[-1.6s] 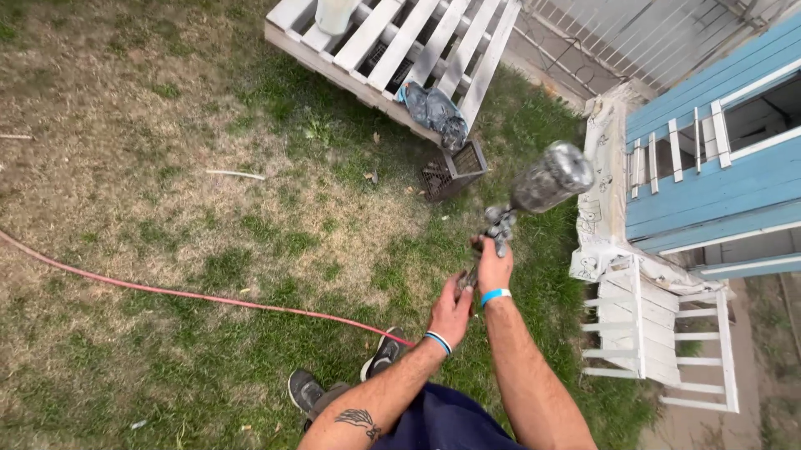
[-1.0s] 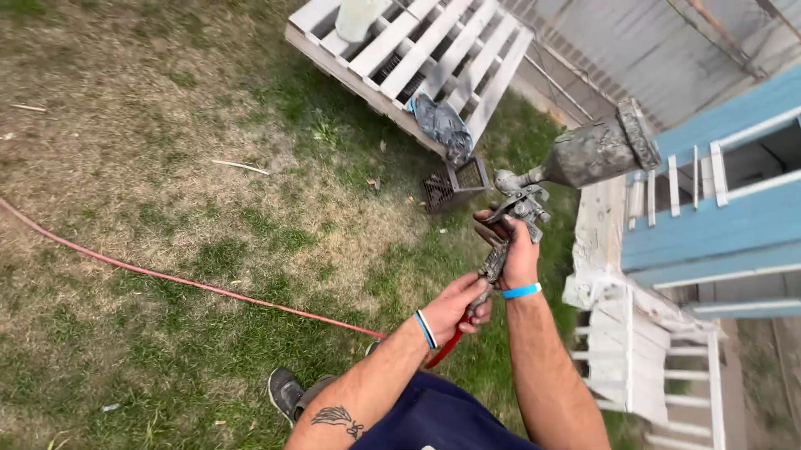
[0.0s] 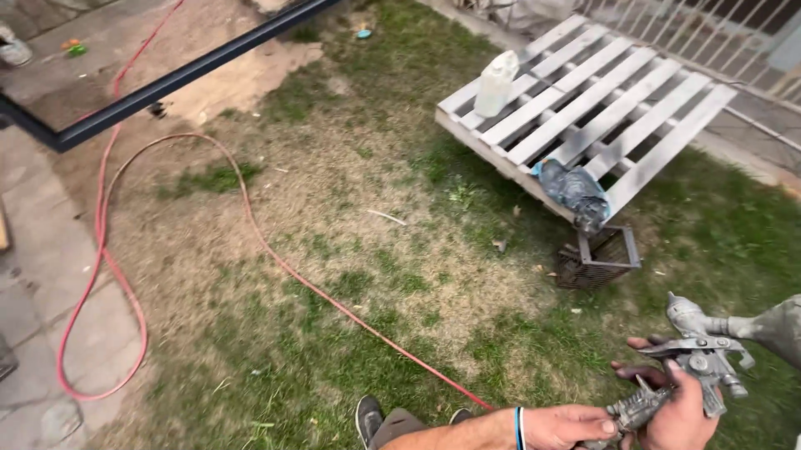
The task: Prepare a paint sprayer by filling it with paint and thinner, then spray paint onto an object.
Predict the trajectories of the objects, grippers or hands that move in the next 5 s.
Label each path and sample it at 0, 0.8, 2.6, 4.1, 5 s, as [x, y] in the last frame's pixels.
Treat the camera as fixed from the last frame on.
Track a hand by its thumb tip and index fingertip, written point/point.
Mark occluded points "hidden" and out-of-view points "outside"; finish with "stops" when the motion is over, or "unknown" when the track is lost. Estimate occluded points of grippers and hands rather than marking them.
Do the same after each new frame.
grey metal paint spray gun with cup: [713, 335] [568, 251] outside outside outside
long red air hose: [294, 275] [263, 262] outside stops
left hand: [609, 428]/[614, 445] [342, 333]/[342, 329] unknown
right hand: [674, 367]/[656, 341] [548, 295]/[531, 274] outside outside outside

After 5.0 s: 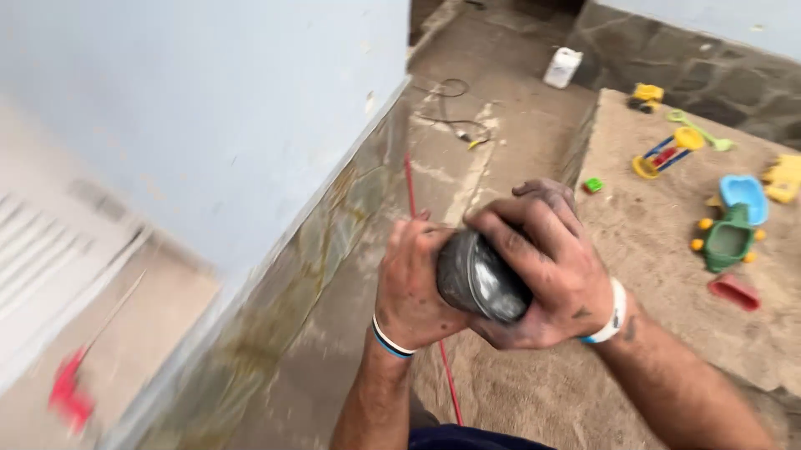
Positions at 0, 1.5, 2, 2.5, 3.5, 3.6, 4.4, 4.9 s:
grey metal paint spray gun with cup: [456, 271] outside outside outside outside outside outside outside
round grey spray cup lid: [493, 280] [578, 37] outside outside outside outside outside outside
left hand: [487, 292]/[439, 231] outside outside outside outside outside outside outside
right hand: [479, 313]/[487, 216] [607, 67]/[587, 67] outside outside outside outside outside outside

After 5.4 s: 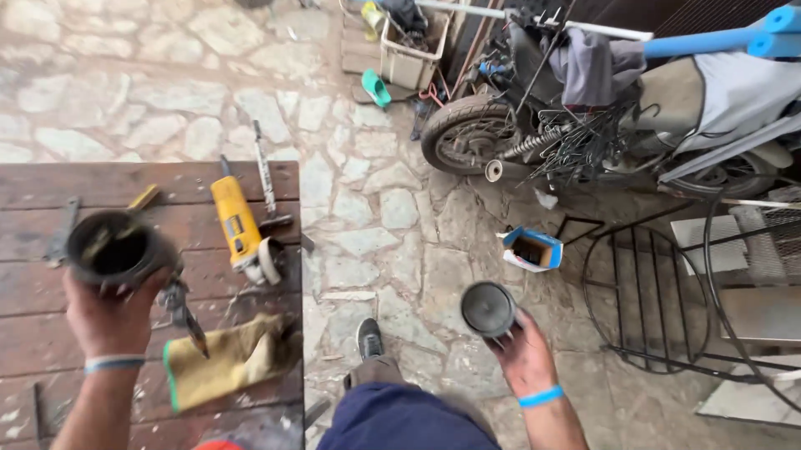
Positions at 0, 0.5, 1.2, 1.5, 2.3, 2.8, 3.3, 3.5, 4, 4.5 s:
grey metal paint spray gun with cup: [131, 256] [134, 373] [228, 388] [223, 356] [229, 340] stops
round grey spray cup lid: [487, 307] [401, 183] [217, 280] [193, 268] stops
left hand: [168, 282]/[113, 257] [177, 396]/[94, 421] [289, 381]/[250, 449] [290, 358]/[242, 406] [253, 253]/[216, 271] [271, 178]/[248, 182] [186, 130]/[173, 135] [176, 44]/[171, 54] [216, 4]/[210, 14] outside
right hand: [524, 314]/[509, 307] [431, 233]/[425, 221] [221, 275]/[214, 271] [237, 212]/[220, 214] [367, 56]/[360, 55] [437, 167]/[440, 162] [389, 179]/[396, 182] [373, 172]/[383, 172] [385, 104]/[385, 123] [409, 93]/[420, 101]

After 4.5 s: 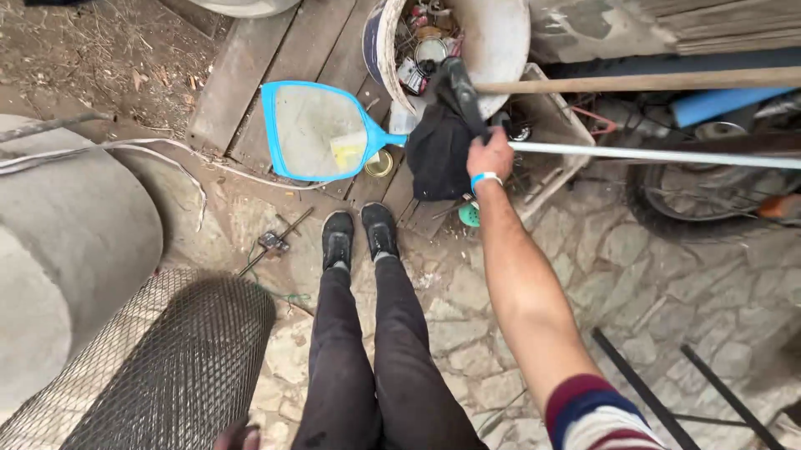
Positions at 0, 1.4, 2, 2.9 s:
black cloth rag: [442, 144] outside outside outside
left hand: [266, 436]/[259, 426] [485, 270]/[495, 267] outside outside
right hand: [474, 140]/[493, 129] [606, 414]/[602, 399] outside outside

